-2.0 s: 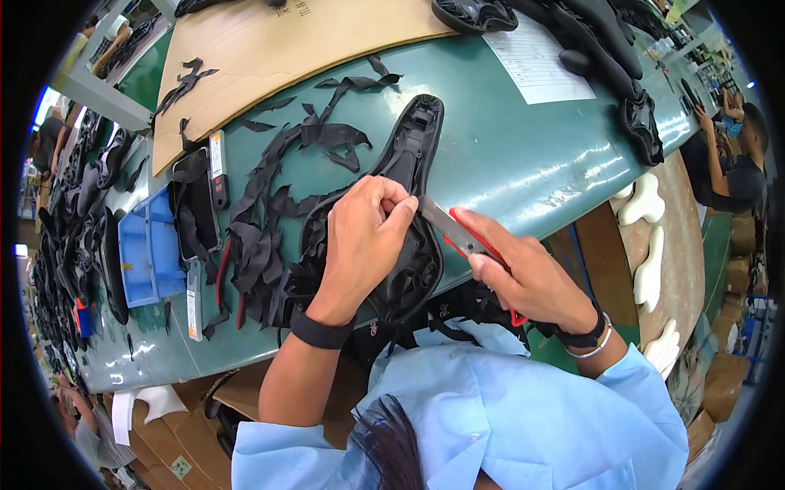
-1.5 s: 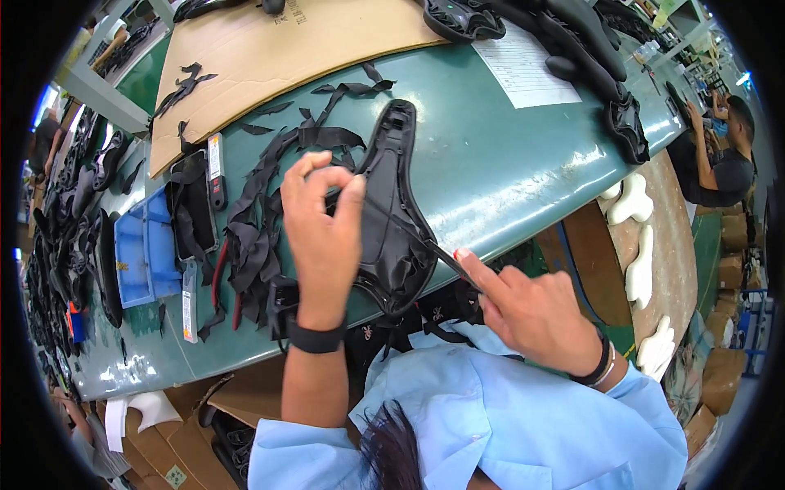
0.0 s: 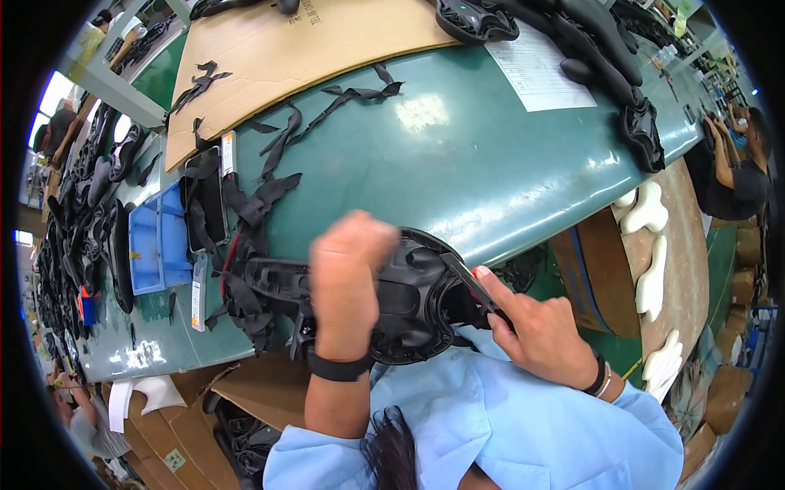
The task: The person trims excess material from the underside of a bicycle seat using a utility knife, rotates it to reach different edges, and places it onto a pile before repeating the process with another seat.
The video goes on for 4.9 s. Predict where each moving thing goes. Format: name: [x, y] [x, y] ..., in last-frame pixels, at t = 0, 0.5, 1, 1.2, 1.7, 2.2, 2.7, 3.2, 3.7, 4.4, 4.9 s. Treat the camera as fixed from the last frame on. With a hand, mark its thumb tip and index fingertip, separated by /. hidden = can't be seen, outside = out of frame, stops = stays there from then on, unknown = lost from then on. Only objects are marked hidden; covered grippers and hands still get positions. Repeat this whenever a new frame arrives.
red utility knife: [476, 288] [481, 255] [446, 272] [449, 297] [406, 254] [402, 173] [425, 204] [446, 254] [476, 272] [469, 267] [518, 274]
black bicycle seat: [386, 298] [354, 292] [354, 302] [365, 315] [367, 316] [391, 261] [399, 267] [396, 265] [404, 266] [413, 268] [394, 269]
left hand: [388, 233]/[378, 243] [355, 308]/[338, 271] [347, 314]/[328, 287] [355, 327]/[331, 303] [357, 330]/[326, 305] [420, 307]/[428, 322] [378, 196]/[371, 216] [348, 181]/[354, 197] [371, 242]/[353, 217] [418, 262]/[413, 261] [286, 276]/[283, 270]
right hand: [493, 322]/[481, 266] [490, 283]/[478, 236] [472, 304]/[449, 257] [467, 332]/[456, 278] [426, 283]/[413, 228] [401, 221]/[399, 184] [453, 227]/[428, 171] [462, 291]/[453, 233] [490, 295]/[475, 248] [487, 292]/[471, 248] [504, 309]/[512, 270]

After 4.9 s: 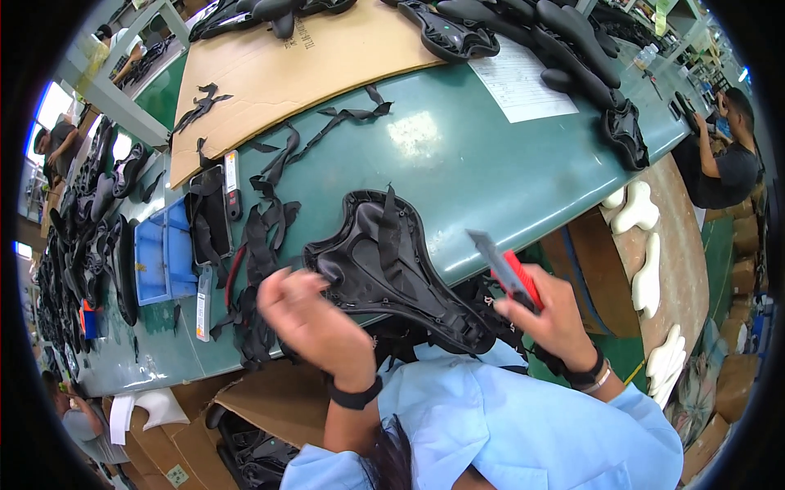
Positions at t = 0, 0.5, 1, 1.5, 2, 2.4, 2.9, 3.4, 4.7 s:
red utility knife: [512, 276] [513, 209] [523, 205] [522, 212] [499, 256] [484, 239] [465, 268] [493, 281] [521, 242]
black bicycle seat: [395, 272] [389, 198] [212, 64] stops
black bicycle seat with green sticker: [453, 34] [453, 34] [453, 34] [456, 51] [397, 236] [405, 235] [392, 229] [389, 244] [405, 233]
left hand: [294, 279]/[290, 274] [374, 210]/[362, 189] [405, 64]/[377, 67] [417, 73]/[408, 72] [362, 172]/[351, 170] [413, 233]/[399, 240] [407, 240]/[400, 241] [452, 349]/[451, 324] [443, 261]/[431, 250]
right hand: [500, 309]/[506, 272] [489, 218]/[493, 197] [502, 213]/[510, 199] [496, 223]/[505, 208] [486, 283]/[488, 248] [486, 261]/[487, 216] [488, 295]/[467, 248] [472, 326]/[499, 253] [548, 248]/[504, 235]

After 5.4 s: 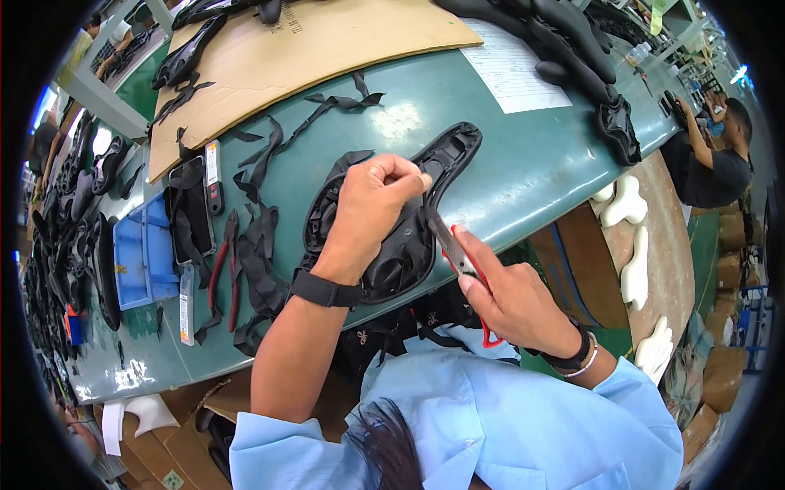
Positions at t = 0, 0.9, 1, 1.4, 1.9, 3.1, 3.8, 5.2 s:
red utility knife: [461, 261] [449, 239] [445, 241] [483, 273] [452, 260] [475, 256] [419, 253] [459, 242]
black bicycle seat with green sticker: [395, 227] [369, 273] [370, 272] [376, 280] [379, 280] [372, 279] [363, 288] [349, 286]
left hand: [425, 181]/[419, 183] [397, 257]/[382, 261] [399, 256]/[384, 265] [376, 247]/[360, 267] [376, 244]/[356, 266] [383, 241]/[369, 261] [387, 272]/[370, 281] [357, 275]/[342, 239]
right hand: [465, 283]/[464, 228] [484, 250]/[436, 226] [480, 250]/[432, 226] [506, 294]/[466, 259] [496, 278]/[451, 247] [494, 272]/[454, 242] [470, 262]/[418, 244] [477, 267]/[459, 229]

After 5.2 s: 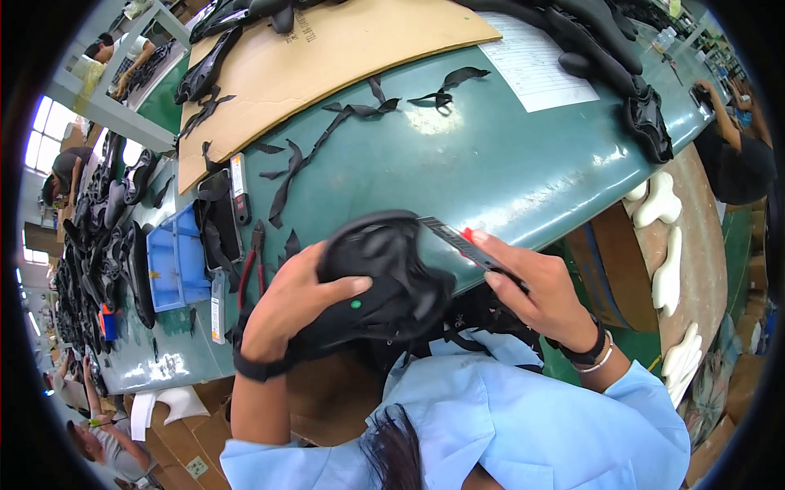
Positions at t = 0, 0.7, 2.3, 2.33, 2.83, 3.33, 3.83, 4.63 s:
red utility knife: [473, 252] [447, 294] [432, 225] [434, 226] [479, 313] [557, 162] [593, 94] [494, 291]
black bicycle seat with green sticker: [368, 294] [365, 317] [411, 290] [411, 291] [410, 294] [317, 160] hidden hidden
black bicycle seat with green sticker: [600, 58] [600, 58] [600, 58] [600, 58] [600, 58] [600, 58] [600, 58] [404, 228]
left hand: [371, 286]/[360, 249] [345, 315]/[328, 293] [379, 207]/[360, 239] [374, 206]/[360, 238] [247, 224]/[273, 221] [271, 163]/[280, 167] [431, 186]/[416, 155] [319, 207]/[306, 183]
right hand: [493, 278]/[474, 240] [465, 326]/[451, 274] [462, 242]/[432, 198] [464, 248]/[433, 205] [493, 332]/[486, 282] [542, 183]/[541, 167] [581, 108]/[596, 100] [499, 302]/[500, 272]

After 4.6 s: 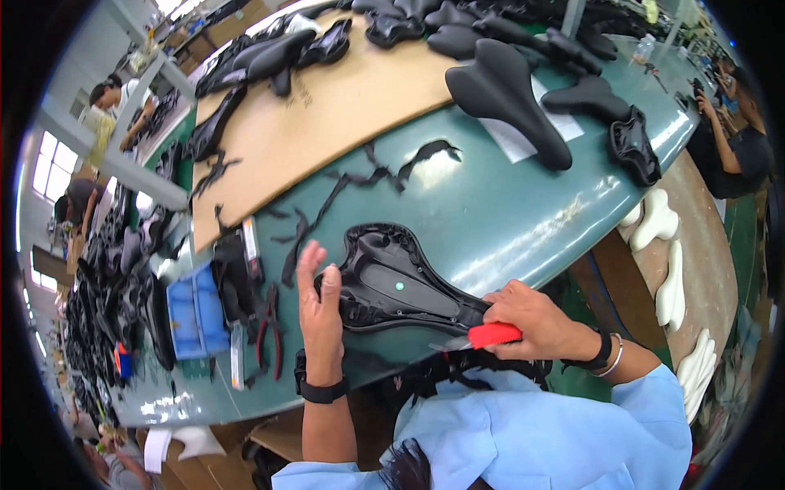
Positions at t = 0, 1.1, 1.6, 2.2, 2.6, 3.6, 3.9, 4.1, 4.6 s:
red utility knife: [488, 336] [475, 341] [498, 304] [461, 335] [462, 361] [446, 352] [443, 309] [448, 306] [439, 347]
black bicycle seat with green sticker: [402, 287] [374, 318] [386, 332] [399, 321] [398, 320] [341, 345] [339, 338] [345, 337] [349, 337]
left hand: [327, 271]/[315, 248] [402, 335]/[400, 334] [434, 324]/[426, 319] [428, 274]/[425, 279] [379, 270]/[377, 271] [358, 304]/[344, 323] [378, 303]/[367, 315] [395, 300]/[383, 306] [316, 258]/[315, 287]
right hand: [494, 345]/[492, 319] [516, 350]/[457, 348] [508, 326]/[500, 272] [471, 349]/[464, 304] [485, 387]/[462, 341] [474, 378]/[443, 336] [469, 322]/[429, 291] [471, 319]/[429, 289] [449, 380]/[443, 330]

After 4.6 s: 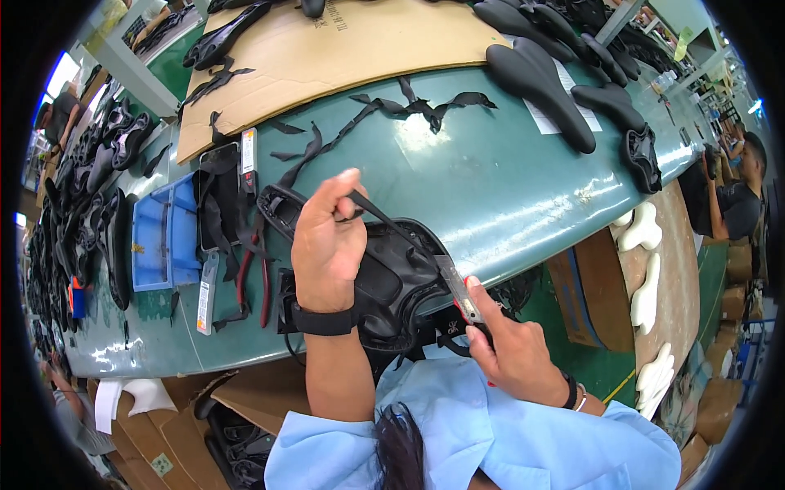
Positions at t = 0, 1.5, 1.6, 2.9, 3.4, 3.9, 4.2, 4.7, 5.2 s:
red utility knife: [462, 298] [464, 323] [467, 326] [442, 151] [441, 228] [507, 244] [576, 215] [549, 107] [552, 121]
black bicycle seat with green sticker: [372, 272] [390, 327] [392, 329] [431, 285] [412, 279] [415, 283] [325, 102] [224, 18] [224, 18]
black bicycle seat: [540, 88] [540, 88] [540, 88] [540, 88] [540, 88] [540, 88] [540, 88] [532, 79] [514, 127]
left hand: [342, 173]/[334, 207] [375, 329]/[333, 306] [376, 331]/[332, 310] [433, 251]/[408, 243] [401, 223]/[389, 232] [386, 250]/[354, 225] [297, 112]/[296, 120] [443, 237]/[429, 216] [419, 222]/[403, 198]
right hand: [466, 336]/[472, 278] [474, 352]/[470, 297] [476, 355]/[472, 301] [438, 207]/[433, 172] [467, 254]/[440, 206] [498, 273]/[503, 237] [565, 220]/[564, 207] [548, 124]/[559, 105] [537, 158]/[538, 133]

